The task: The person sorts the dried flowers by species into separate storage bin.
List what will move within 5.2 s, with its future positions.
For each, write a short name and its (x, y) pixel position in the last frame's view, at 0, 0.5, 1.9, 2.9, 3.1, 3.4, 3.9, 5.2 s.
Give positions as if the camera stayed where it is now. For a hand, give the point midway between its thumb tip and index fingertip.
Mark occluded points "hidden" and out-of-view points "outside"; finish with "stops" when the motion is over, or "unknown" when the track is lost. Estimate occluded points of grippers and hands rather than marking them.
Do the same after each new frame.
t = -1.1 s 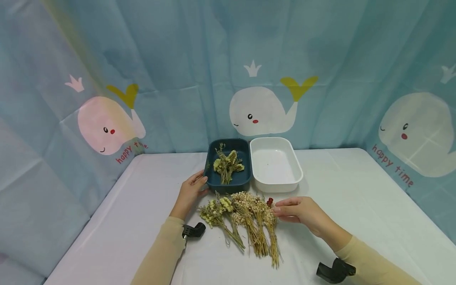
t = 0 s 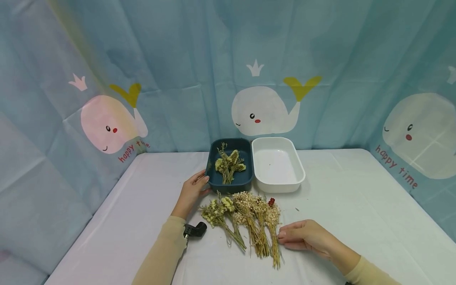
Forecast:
cream dried flower bunch with red bloom: (273, 226) (271, 226) (273, 226) (283, 190) (281, 179) (274, 164) (269, 157) hidden
right hand: (273, 235) (271, 235) (269, 233) (278, 195) (276, 184) (270, 171) (264, 160) unknown

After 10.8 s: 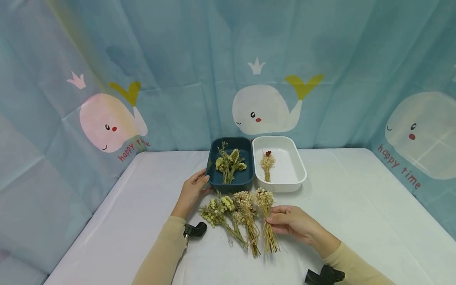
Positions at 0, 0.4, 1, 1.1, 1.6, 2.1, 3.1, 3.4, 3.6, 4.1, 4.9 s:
cream dried flower bunch with golden stems: (267, 217) (268, 216) (275, 197) (276, 188) (273, 169) (270, 159) (266, 163) stops
right hand: (262, 217) (263, 214) (271, 196) (271, 189) (268, 169) (266, 159) unknown

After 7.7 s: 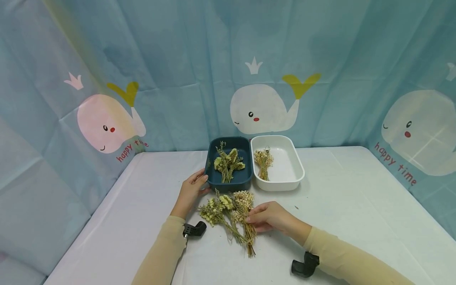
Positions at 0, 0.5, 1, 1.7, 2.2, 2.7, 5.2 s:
bushy cream dried flower bunch: (247, 215) (246, 215) (249, 211) (255, 206) (261, 196) (271, 177) (273, 163)
right hand: (240, 221) (240, 221) (244, 217) (250, 212) (256, 202) (265, 184) (268, 166)

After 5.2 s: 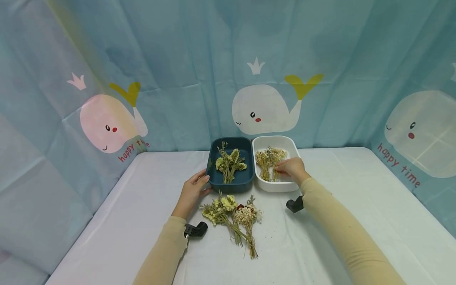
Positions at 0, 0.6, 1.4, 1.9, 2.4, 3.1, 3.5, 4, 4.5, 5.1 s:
cream dried flower bunch with red bloom: (249, 226) (249, 226) (249, 226) (249, 226) (249, 226) (249, 226) (245, 224) (248, 219) (253, 219) (260, 218)
right hand: (270, 166) (271, 163) (265, 195) (258, 211) (252, 222) (246, 230) (242, 227) (243, 222) (248, 223) (256, 220)

